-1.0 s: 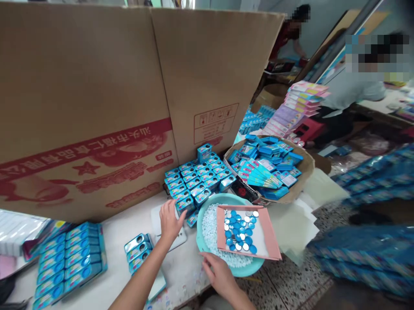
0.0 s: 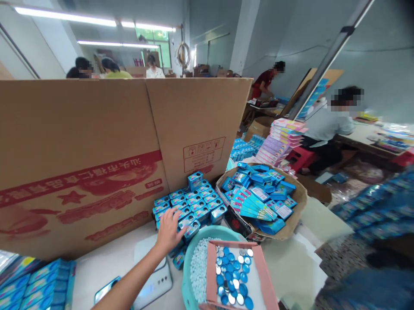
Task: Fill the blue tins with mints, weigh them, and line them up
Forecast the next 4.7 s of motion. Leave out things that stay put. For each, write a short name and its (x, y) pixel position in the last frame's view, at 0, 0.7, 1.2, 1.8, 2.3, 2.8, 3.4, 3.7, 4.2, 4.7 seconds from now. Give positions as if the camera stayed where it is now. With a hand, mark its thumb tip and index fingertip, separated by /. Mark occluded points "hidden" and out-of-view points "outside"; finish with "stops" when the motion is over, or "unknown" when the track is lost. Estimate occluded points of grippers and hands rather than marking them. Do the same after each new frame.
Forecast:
blue mint tin: (195, 177) (196, 186) (142, 259) (146, 255) (146, 255) (146, 255) (180, 286) (187, 282) (192, 289) (185, 292)
left hand: (185, 225)/(182, 212) (194, 194)/(193, 185) (142, 265)/(141, 254) (138, 277)/(130, 259) outside/(114, 294) (147, 262)/(144, 253) (180, 296)/(182, 276) (186, 292)/(190, 273) (188, 301)/(193, 279) (182, 305)/(185, 285)

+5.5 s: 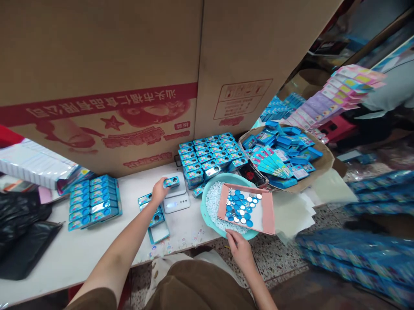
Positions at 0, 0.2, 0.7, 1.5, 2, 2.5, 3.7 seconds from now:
left hand: (170, 186)/(168, 178) (171, 188)/(166, 176) (167, 189)/(160, 176) (180, 181)/(176, 173) unknown
right hand: (229, 235)/(224, 231) (229, 236)/(225, 233) (227, 233)/(223, 229) (210, 210)/(206, 205) unknown

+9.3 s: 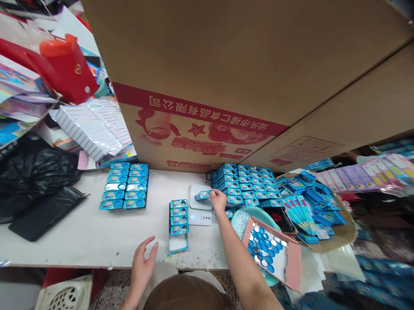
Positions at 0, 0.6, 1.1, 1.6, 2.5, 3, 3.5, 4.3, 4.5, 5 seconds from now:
left hand: (156, 244)/(154, 239) (164, 234)/(161, 229) (202, 194)/(200, 189) (204, 199)/(202, 193) (198, 207)/(195, 203) (197, 205)/(195, 201) (198, 204)/(196, 200) (194, 199)/(193, 196) (195, 199)/(194, 196) (200, 196)/(199, 190)
right hand: (212, 192)/(211, 190) (223, 213)/(219, 210) (255, 255)/(249, 249) (237, 231)/(234, 228) (235, 234)/(233, 233) (238, 232)/(235, 230) (219, 199)/(216, 197) (215, 195)/(210, 191) (217, 195)/(212, 190) (243, 227)/(237, 223)

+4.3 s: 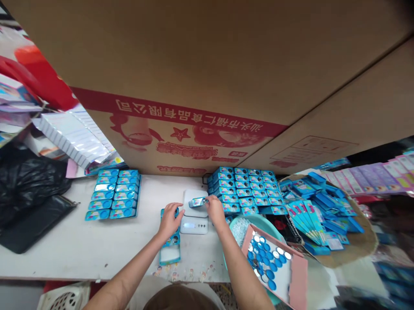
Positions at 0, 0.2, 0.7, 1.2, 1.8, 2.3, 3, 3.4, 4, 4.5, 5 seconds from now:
blue mint tin: (199, 202) (200, 201) (202, 201) (207, 213) (175, 257) (181, 253) stops
blue mint tin: (232, 208) (232, 208) (232, 208) (232, 208) (232, 208) (232, 208) (232, 208) (210, 215) (204, 200) stops
left hand: (183, 210)/(183, 206) (185, 210)/(185, 206) (191, 206)/(190, 199) (204, 217)/(206, 209) (168, 265)/(173, 253) (171, 257)/(179, 243) (231, 221)/(234, 216) (208, 222)/(206, 212) (201, 209)/(199, 193) (199, 211)/(194, 196) (204, 207)/(195, 194)
right hand: (208, 203)/(204, 198) (210, 204)/(205, 198) (236, 243)/(231, 237) (248, 265)/(242, 257) (240, 278)/(232, 268) outside (285, 303)/(272, 290) (283, 288)/(272, 279) (279, 292)/(269, 283) (274, 285)/(266, 278) (276, 286)/(267, 279)

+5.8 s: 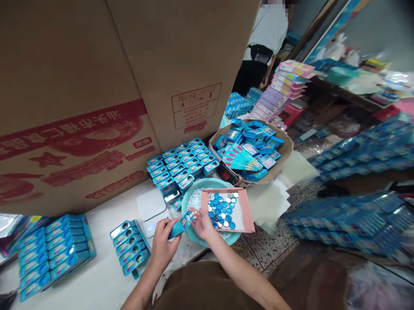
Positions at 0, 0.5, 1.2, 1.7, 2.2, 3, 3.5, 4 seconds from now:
blue mint tin: (182, 225) (167, 217) (145, 201) (145, 203) (145, 203) (138, 283) (145, 275) (138, 272)
left hand: (179, 230)/(180, 218) (171, 221)/(163, 214) (149, 207)/(141, 198) (137, 218)/(128, 209) (150, 207)/(141, 197) (129, 301)/(136, 281) (138, 287)/(144, 268) (149, 267)/(135, 251)
right hand: (198, 207)/(191, 208) (202, 204)/(196, 205) (207, 214)/(203, 217) (202, 218)/(199, 222) (204, 222)/(202, 226) (194, 253)/(193, 253) (194, 270)/(193, 269) (204, 255)/(201, 256)

